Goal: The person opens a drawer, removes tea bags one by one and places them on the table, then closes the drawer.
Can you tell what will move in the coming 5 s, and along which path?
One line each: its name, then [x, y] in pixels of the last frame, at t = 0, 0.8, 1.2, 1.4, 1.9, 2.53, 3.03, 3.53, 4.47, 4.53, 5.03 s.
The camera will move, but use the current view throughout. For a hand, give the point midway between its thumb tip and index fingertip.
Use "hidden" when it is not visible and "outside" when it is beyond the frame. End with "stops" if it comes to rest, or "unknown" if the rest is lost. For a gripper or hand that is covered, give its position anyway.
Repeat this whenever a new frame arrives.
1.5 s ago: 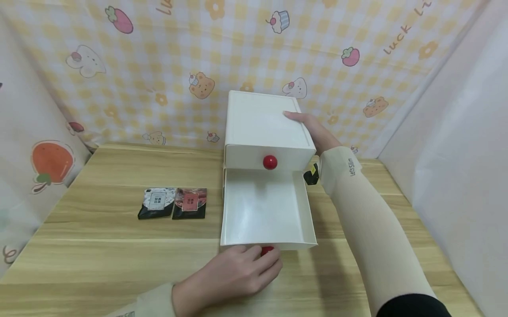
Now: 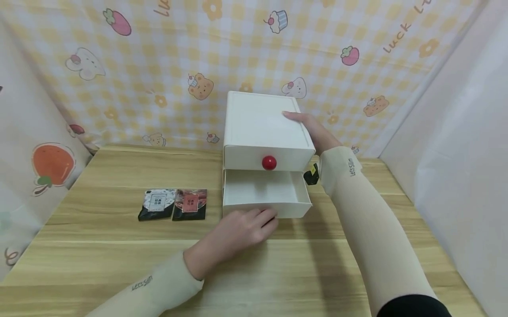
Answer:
white drawer with red knob: [266, 195] [264, 184] [263, 182] stops
left hand: [268, 222] [267, 196] [265, 190] [265, 190] [265, 198] [257, 203] [259, 204] [260, 202] [260, 200] [261, 199] [262, 196]

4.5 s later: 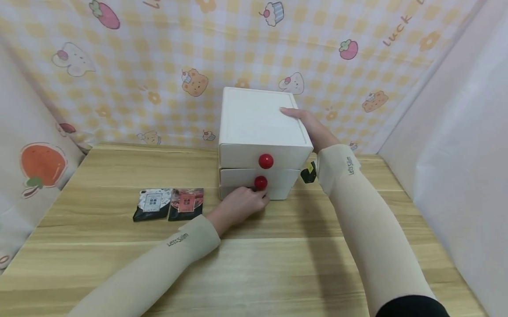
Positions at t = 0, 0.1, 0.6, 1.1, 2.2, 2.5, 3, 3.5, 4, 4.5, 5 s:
white drawer with red knob: [256, 195] [256, 194] [256, 194] [257, 205] [258, 223] stops
left hand: [257, 199] [258, 198] [259, 195] [264, 220] [263, 267] [266, 272] [260, 244] [259, 240] [256, 244] [261, 236] [260, 231]

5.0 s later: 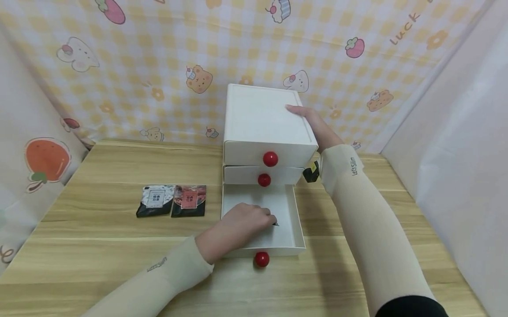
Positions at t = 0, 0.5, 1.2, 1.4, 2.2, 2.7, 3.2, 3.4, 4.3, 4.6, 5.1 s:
brown and black tea bag: [261, 219] [241, 221] [169, 204] [157, 201] [122, 195] [119, 201] stops
left hand: [263, 229] [242, 225] [170, 207] [146, 195] [118, 197] [127, 205] [129, 203] [138, 200] [240, 256] [260, 277] [263, 278]

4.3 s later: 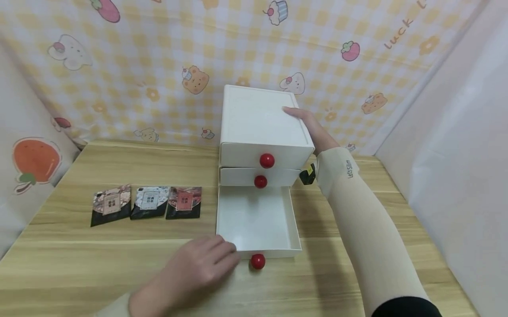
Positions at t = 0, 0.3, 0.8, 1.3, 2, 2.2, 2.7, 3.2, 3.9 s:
white drawer with red knob: [257, 224] [257, 224] [256, 223] [257, 223] [255, 221] [255, 217] [256, 207] [255, 201] [255, 195]
left hand: [237, 258] [257, 279] [260, 280] [259, 271] [258, 262] [258, 251] [258, 230] [257, 218] [257, 202]

